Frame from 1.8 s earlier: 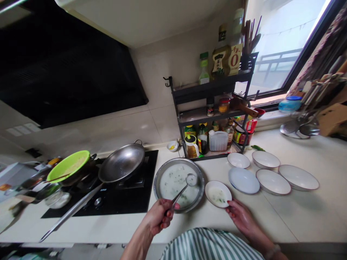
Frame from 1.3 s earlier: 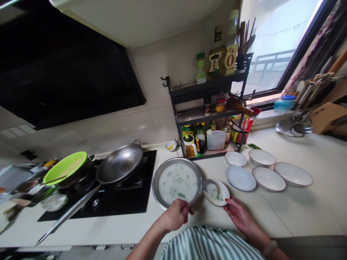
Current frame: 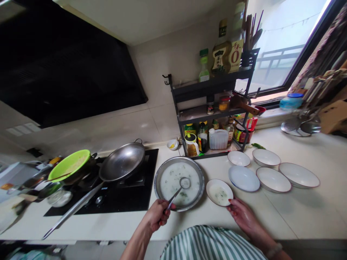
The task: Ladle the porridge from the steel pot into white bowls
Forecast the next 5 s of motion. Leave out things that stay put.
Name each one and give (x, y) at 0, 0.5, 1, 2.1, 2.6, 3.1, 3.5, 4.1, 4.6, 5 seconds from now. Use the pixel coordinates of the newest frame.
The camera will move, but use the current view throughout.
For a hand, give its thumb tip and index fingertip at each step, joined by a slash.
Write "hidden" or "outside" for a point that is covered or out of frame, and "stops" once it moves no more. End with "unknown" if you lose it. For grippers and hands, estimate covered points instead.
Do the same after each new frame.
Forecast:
steel ladle: (177, 193) (178, 191) (189, 191) (177, 193) (178, 193) (178, 192) (189, 192) (199, 193) (178, 192) (179, 194)
left hand: (173, 202)/(173, 207) (173, 202)/(174, 206) (183, 201)/(185, 208) (174, 202)/(174, 210) (172, 204)/(174, 208) (172, 202)/(174, 207) (181, 202)/(183, 209) (189, 210)/(192, 214) (175, 204)/(175, 211) (175, 202)/(175, 209)

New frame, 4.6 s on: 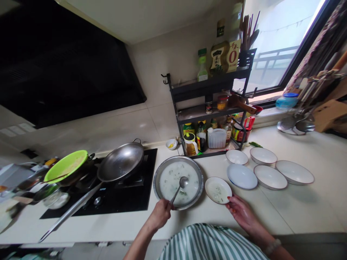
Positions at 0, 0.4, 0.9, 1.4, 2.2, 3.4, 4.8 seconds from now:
steel ladle: (178, 191) (179, 193) (180, 192) (194, 194) (180, 190) (178, 192) (182, 186)
left hand: (174, 203)/(174, 210) (174, 201)/(174, 208) (174, 203)/(176, 207) (186, 203)/(188, 212) (175, 201)/(176, 208) (172, 202)/(174, 207) (178, 198)/(180, 206)

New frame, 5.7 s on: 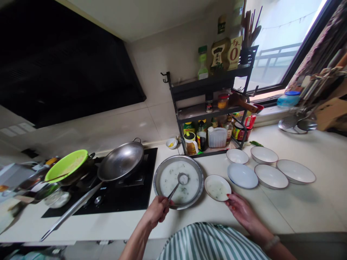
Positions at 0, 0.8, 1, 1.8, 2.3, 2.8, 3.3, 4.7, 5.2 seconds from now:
steel ladle: (175, 188) (192, 190) (196, 189) (176, 193) (176, 194) (181, 194) (196, 196) (177, 189) (179, 189)
left hand: (172, 198)/(172, 204) (186, 200)/(188, 208) (187, 204)/(191, 209) (169, 207)/(171, 214) (172, 203)/(172, 210) (175, 204)/(177, 209) (186, 212)/(191, 217) (173, 200)/(175, 203) (174, 200)/(176, 204)

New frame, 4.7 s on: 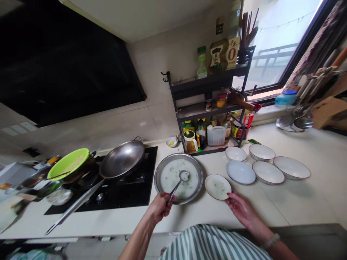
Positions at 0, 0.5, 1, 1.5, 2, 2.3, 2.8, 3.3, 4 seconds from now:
steel ladle: (177, 186) (179, 185) (188, 185) (196, 186) (180, 187) (180, 188) (178, 186) (185, 186) (188, 184)
left hand: (174, 195)/(176, 199) (174, 195)/(176, 199) (179, 195)/(182, 202) (188, 205)/(190, 207) (177, 198)/(178, 205) (178, 197)/(179, 204) (174, 195)/(175, 200) (178, 195)/(180, 202) (181, 197)/(184, 204)

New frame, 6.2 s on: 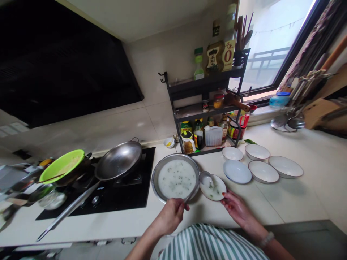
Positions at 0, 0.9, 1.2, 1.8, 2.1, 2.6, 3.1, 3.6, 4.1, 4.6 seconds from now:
steel ladle: (194, 191) (179, 187) (177, 187) (177, 188) (178, 188) (183, 188) (196, 190) (178, 186) stops
left hand: (187, 204)/(189, 211) (176, 198)/(178, 205) (174, 197)/(176, 201) (173, 198)/(175, 202) (173, 198)/(175, 202) (177, 197)/(179, 204) (186, 207)/(190, 210) (176, 198)/(176, 204) (174, 195)/(174, 202) (174, 196)/(175, 201)

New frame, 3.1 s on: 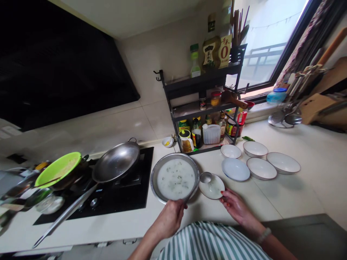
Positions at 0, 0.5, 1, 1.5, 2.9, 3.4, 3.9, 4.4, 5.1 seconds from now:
steel ladle: (195, 189) (177, 186) (175, 188) (176, 187) (193, 187) (178, 187) (174, 188) (176, 188) (192, 190)
left hand: (185, 207)/(189, 210) (175, 198)/(175, 204) (172, 195)/(173, 202) (173, 196)/(174, 201) (184, 202)/(187, 207) (176, 198)/(176, 205) (171, 195)/(172, 201) (173, 195)/(174, 202) (185, 200)/(186, 209)

